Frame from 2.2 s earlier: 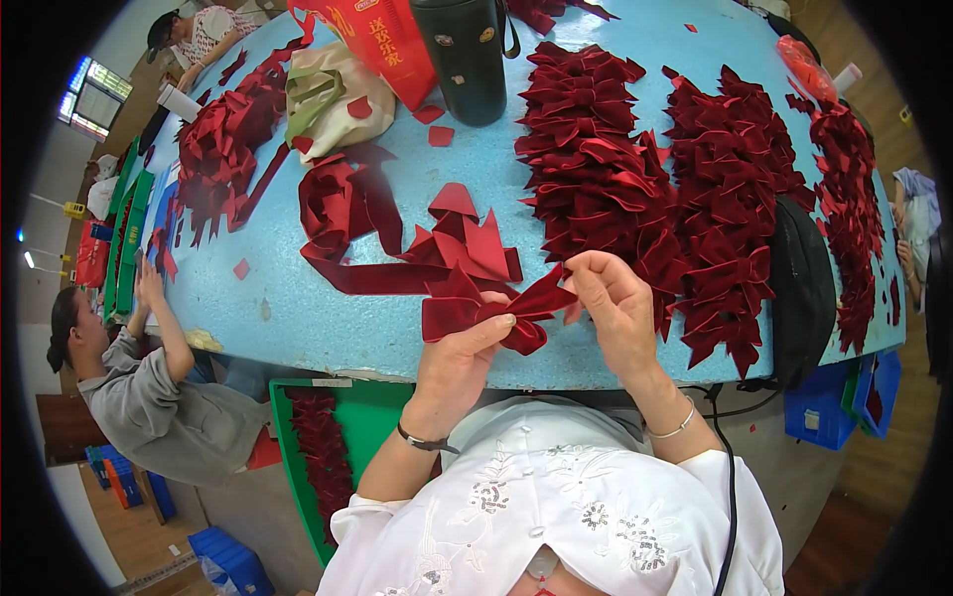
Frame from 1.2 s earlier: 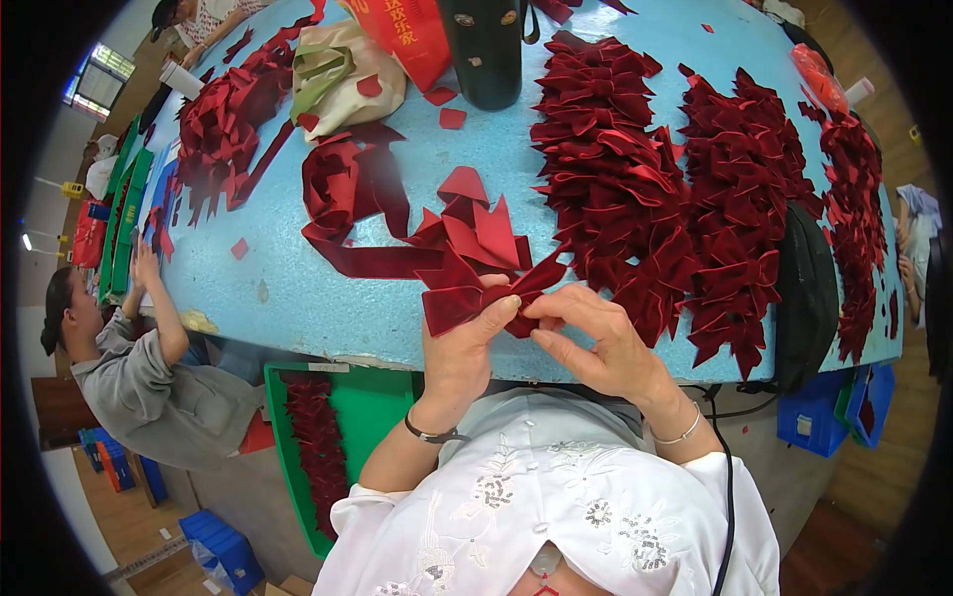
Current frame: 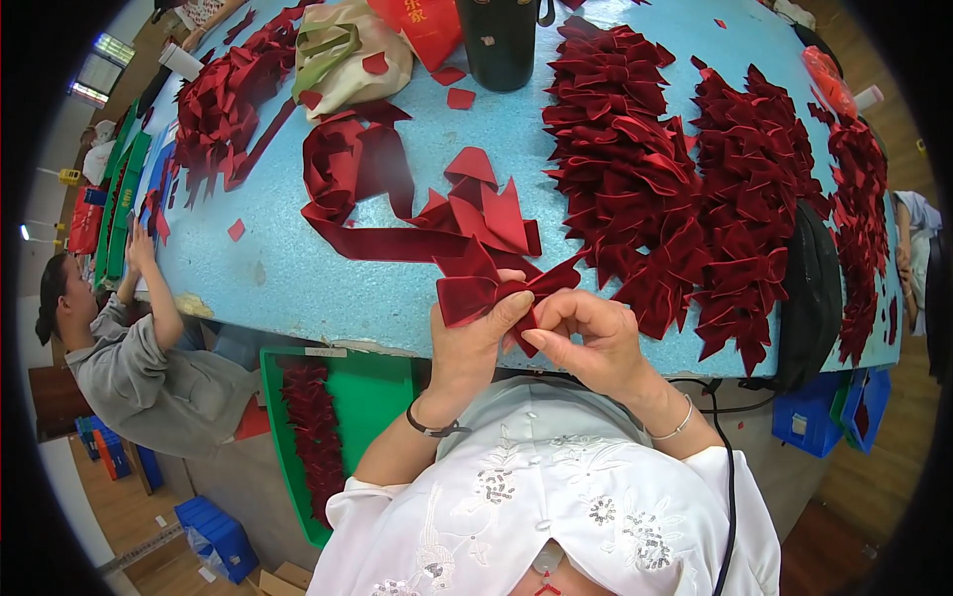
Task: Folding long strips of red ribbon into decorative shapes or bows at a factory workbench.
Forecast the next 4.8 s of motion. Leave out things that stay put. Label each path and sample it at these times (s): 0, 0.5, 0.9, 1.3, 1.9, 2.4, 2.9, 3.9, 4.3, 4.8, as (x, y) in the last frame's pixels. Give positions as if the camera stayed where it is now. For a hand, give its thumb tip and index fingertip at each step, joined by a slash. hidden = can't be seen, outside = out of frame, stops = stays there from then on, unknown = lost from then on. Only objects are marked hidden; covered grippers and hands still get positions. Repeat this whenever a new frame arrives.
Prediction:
dark red velvet ribbon bow: (511, 292) (490, 274) (543, 281) (533, 329) (512, 307) (522, 326) (521, 322) (510, 307) (530, 327) (530, 323)
left hand: (521, 293)/(518, 278) (495, 276)/(491, 256) (449, 286)/(451, 249) (536, 353)/(539, 331) (518, 322)/(524, 313) (535, 336)/(537, 320) (538, 336)/(537, 320) (509, 312)/(521, 310) (534, 329)/(543, 327) (537, 330)/(543, 323)
right hand: (533, 344)/(538, 328) (567, 301)/(584, 257) (583, 288)/(575, 280) (566, 309)/(558, 304) (576, 272)/(568, 270) (549, 310)/(546, 287) (562, 295)/(555, 275) (594, 281)/(597, 258) (558, 306)/(557, 285) (561, 302)/(559, 283)

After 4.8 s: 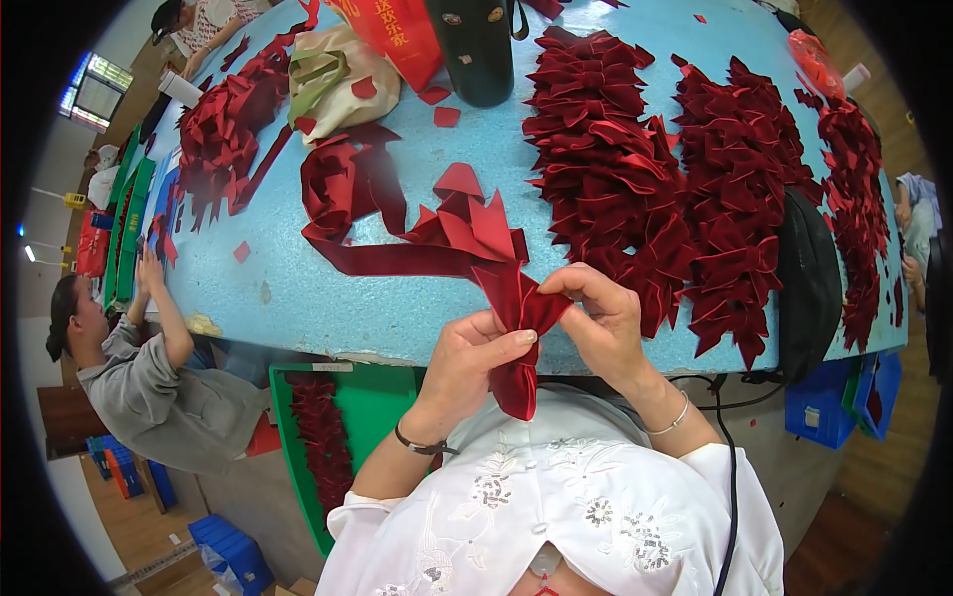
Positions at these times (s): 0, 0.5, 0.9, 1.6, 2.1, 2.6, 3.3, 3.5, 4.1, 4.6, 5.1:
dark red velvet ribbon bow: (520, 328) (526, 325) (524, 323) (522, 311) (526, 313) (525, 316) (527, 313) (524, 314) (504, 305) (504, 292) (503, 295)
left hand: (526, 334)/(532, 328) (538, 328)/(534, 333) (537, 319)/(537, 322) (535, 310)/(537, 324) (534, 317)/(533, 326) (533, 323)/(534, 327) (536, 307)/(530, 327) (526, 312)/(522, 326) (508, 295)/(500, 317) (492, 276)/(496, 300) (494, 289)/(499, 298)
right hand: (549, 306)/(546, 288) (554, 298)/(554, 281) (555, 299)/(547, 279) (550, 289)/(543, 278) (555, 298)/(553, 288) (557, 302)/(548, 295) (553, 282)/(550, 273) (550, 279)/(545, 271) (564, 283)/(553, 268) (541, 317)/(544, 312) (550, 305)/(548, 297)

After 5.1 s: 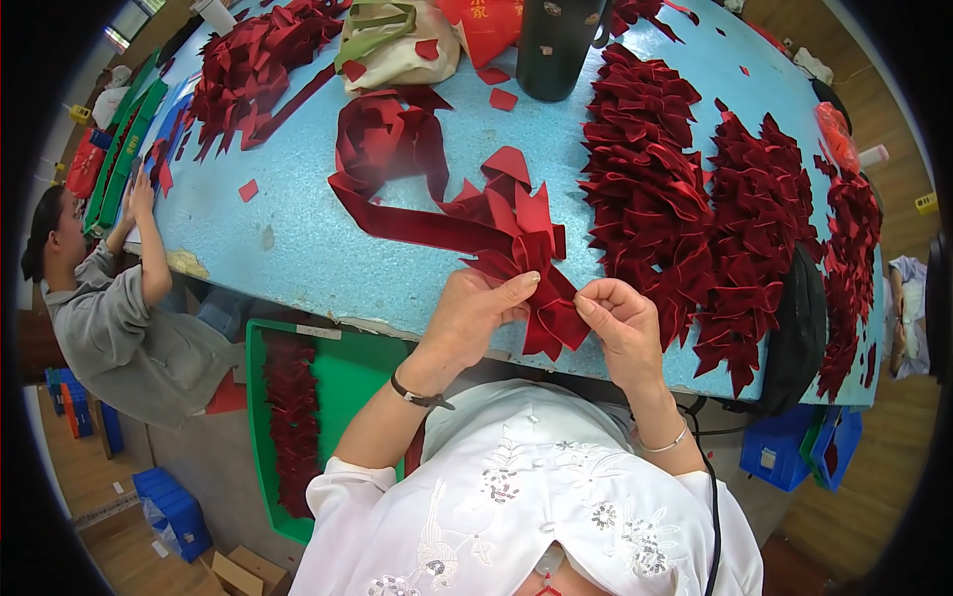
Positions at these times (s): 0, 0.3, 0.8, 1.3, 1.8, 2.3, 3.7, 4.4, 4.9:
left hand: (530, 277)/(530, 288) (545, 286)/(544, 273) (536, 271)/(534, 264) (535, 260)/(538, 255) (529, 259)/(542, 259) (539, 269)/(545, 271) (554, 284)/(551, 273) (568, 291)/(564, 279) (571, 290)/(569, 278)
right hand: (580, 304)/(578, 296) (581, 304)/(576, 296) (593, 311)/(595, 302) (569, 311)/(587, 297) (572, 308)/(594, 282) (576, 312)/(584, 294) (589, 288)/(593, 266) (591, 298)/(589, 273) (597, 287)/(593, 268)

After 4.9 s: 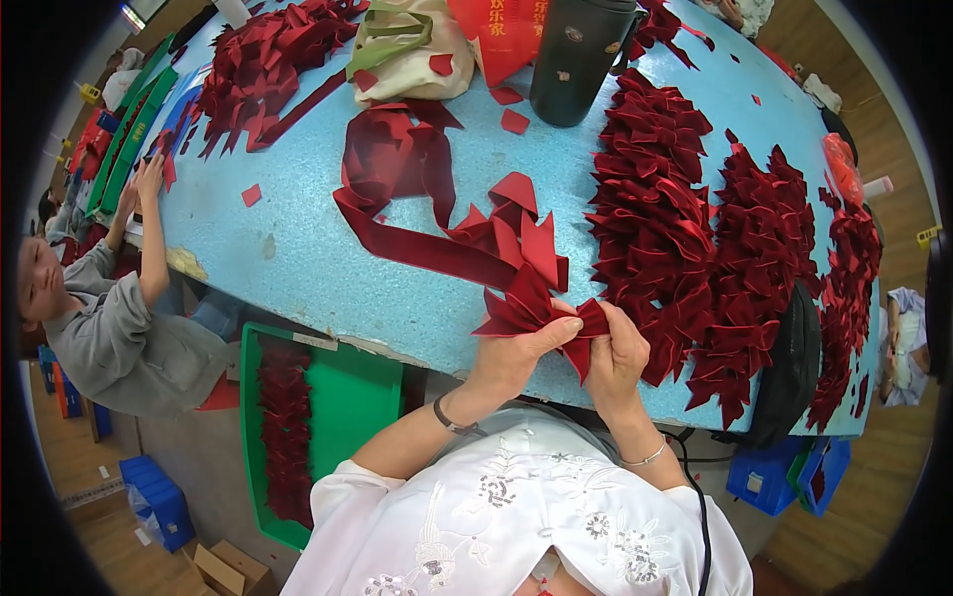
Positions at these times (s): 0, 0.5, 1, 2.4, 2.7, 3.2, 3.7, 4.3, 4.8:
dark red velvet ribbon bow: (549, 316) (548, 313) (532, 301) (555, 351) (554, 353) (548, 357) (553, 334) (557, 351) (551, 346)
left hand: (571, 325)/(570, 312) (567, 315)/(563, 299) (535, 298)/(535, 288) (567, 376)/(569, 346) (565, 359)/(564, 351) (557, 359)/(555, 358) (553, 348)/(545, 321) (537, 370)/(543, 370) (534, 367)/(541, 368)
right hand: (597, 320)/(595, 302) (592, 320)/(596, 302) (567, 333)/(590, 300) (572, 341)/(574, 311) (576, 340)/(576, 321) (578, 333)/(578, 321) (603, 332)/(602, 315) (585, 403)/(595, 378) (575, 399)/(590, 384)

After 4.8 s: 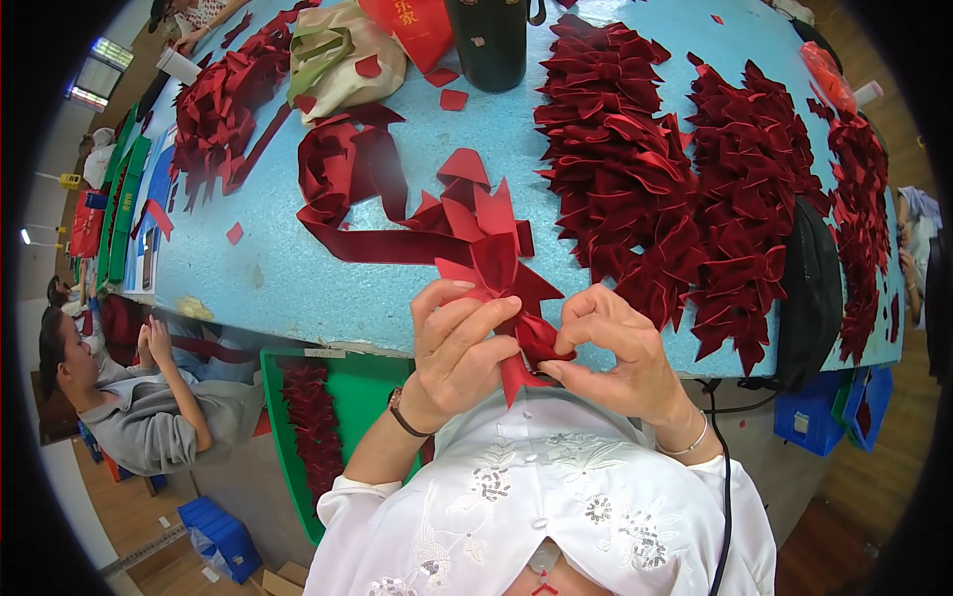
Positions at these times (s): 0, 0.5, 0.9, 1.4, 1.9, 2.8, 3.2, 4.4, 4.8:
dark red velvet ribbon bow: (515, 316) (518, 328) (540, 361) (543, 347) (549, 357) (543, 349) (546, 338) (534, 326) (533, 328)
left hand: (505, 341)/(507, 341) (512, 343)/(512, 347) (517, 365)/(523, 339) (518, 341)/(525, 330) (525, 341)/(531, 324) (529, 331)/(533, 297) (552, 352)/(555, 312) (540, 328)/(542, 303) (532, 323)/(529, 306)
right hand: (552, 367)/(562, 349) (552, 365)/(567, 348) (556, 368)/(565, 349) (561, 356)/(560, 331) (557, 353)/(550, 324) (557, 329)/(557, 311) (562, 320)/(549, 311) (553, 320)/(552, 306) (556, 325)/(552, 301)

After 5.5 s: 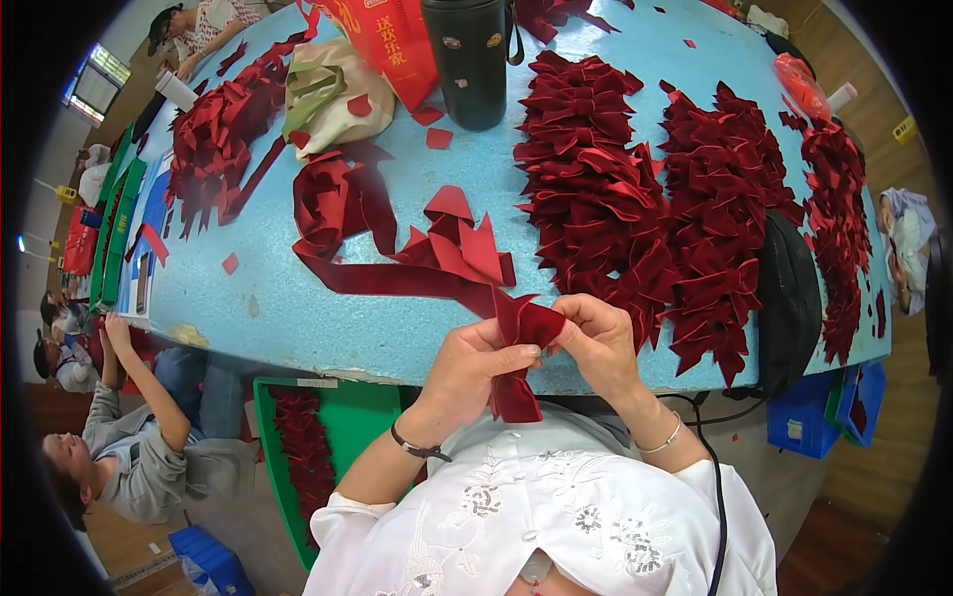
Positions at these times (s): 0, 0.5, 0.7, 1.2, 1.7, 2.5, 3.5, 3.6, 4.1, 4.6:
dark red velvet ribbon bow: (520, 349) (520, 345) (523, 345) (527, 348) (535, 335) (545, 309) (521, 342) (520, 343) (529, 376) (534, 347)
left hand: (530, 349)/(538, 326) (523, 333)/(533, 320) (524, 330)/(535, 315) (528, 334)/(537, 321) (554, 336)/(556, 313) (553, 308)/(557, 292) (511, 326)/(525, 321) (512, 330)/(524, 326) (533, 366)/(536, 361) (530, 324)/(542, 320)
right hand: (549, 322)/(544, 319) (556, 312)/(556, 301) (563, 311)/(555, 304) (586, 303)/(578, 294) (571, 299)/(567, 302) (578, 290)/(571, 284) (541, 330)/(537, 324) (542, 322)/(540, 315) (529, 336)/(530, 329) (550, 307)/(547, 308)

